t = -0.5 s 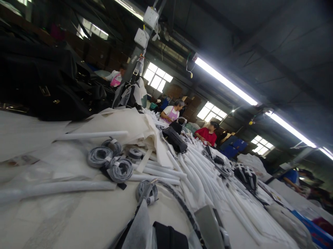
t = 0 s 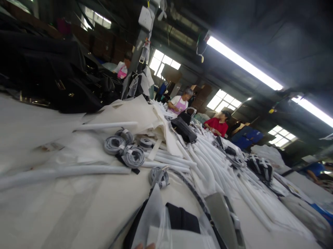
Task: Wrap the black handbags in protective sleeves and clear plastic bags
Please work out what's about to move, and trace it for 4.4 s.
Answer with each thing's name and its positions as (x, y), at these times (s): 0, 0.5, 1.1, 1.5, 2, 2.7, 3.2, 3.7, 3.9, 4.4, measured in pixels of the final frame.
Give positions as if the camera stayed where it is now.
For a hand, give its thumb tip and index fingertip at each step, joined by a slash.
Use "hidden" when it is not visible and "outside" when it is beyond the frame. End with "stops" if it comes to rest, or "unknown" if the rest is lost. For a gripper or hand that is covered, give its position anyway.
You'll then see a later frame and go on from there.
black handbag in protective wrap: hidden (167, 238) (161, 244) outside (176, 243) outside (182, 245) (184, 247) stops

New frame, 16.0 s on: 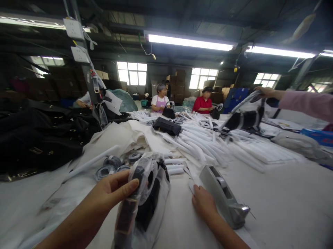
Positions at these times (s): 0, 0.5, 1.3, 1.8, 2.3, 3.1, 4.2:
black handbag in protective wrap: (146, 207) (148, 216) (151, 218) (154, 223) (155, 216) (157, 227) (158, 215)
coiled strap in clear wrap: (146, 176) (149, 176) (151, 179) (155, 177) (152, 176) (156, 178) (155, 175)
small cardboard strip: (191, 187) (191, 190) (168, 183) (156, 181) (185, 194) (159, 182) (138, 172)
left hand: (144, 179)/(150, 177) (146, 178)/(153, 175) (150, 181)/(155, 178) (158, 185)/(161, 179) (153, 182)/(156, 177) (162, 186)/(164, 179) (157, 186)/(128, 157)
right hand: (193, 195)/(194, 193) (194, 194)/(196, 196) (174, 188)/(171, 193) (156, 186)/(160, 189) (191, 197)/(190, 200) (155, 185)/(149, 192) (157, 174)/(145, 175)

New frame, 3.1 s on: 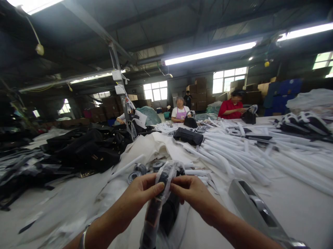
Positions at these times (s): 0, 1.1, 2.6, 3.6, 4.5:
black handbag in protective wrap: (166, 216) (171, 211) (169, 208) (179, 211) (177, 213)
coiled strap in clear wrap: (168, 178) (167, 177) (172, 176) (182, 176) (182, 176)
small cardboard strip: (172, 184) (155, 173) (170, 179) (176, 189) (173, 186)
left hand: (170, 184)/(175, 181) (169, 186)/(149, 162) (169, 178)/(170, 174) (176, 186)/(175, 185) (169, 193)/(175, 186)
right hand: (167, 185)/(164, 192) (168, 175)/(161, 177) (185, 176)/(177, 180) (179, 187)/(176, 183) (174, 186)/(177, 188)

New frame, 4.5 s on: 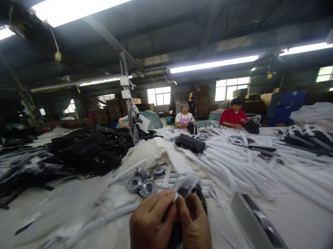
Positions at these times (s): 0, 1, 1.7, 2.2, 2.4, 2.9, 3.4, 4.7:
black handbag in protective wrap: (180, 225) (180, 227) (188, 213) (185, 214) (185, 214) (184, 214) (178, 220) (179, 215)
left hand: (171, 202)/(178, 195) (184, 204)/(183, 195) (183, 197)/(178, 193) (181, 198)/(176, 194) (181, 199)/(174, 193) (182, 198)/(177, 195) (181, 202)/(179, 198) (178, 203)/(178, 199)
right hand: (177, 196)/(180, 198) (184, 200)/(178, 193) (230, 207)/(227, 199) (280, 236)/(276, 238) (296, 241)/(290, 242) outside (196, 211)/(198, 223) (178, 196)/(176, 196)

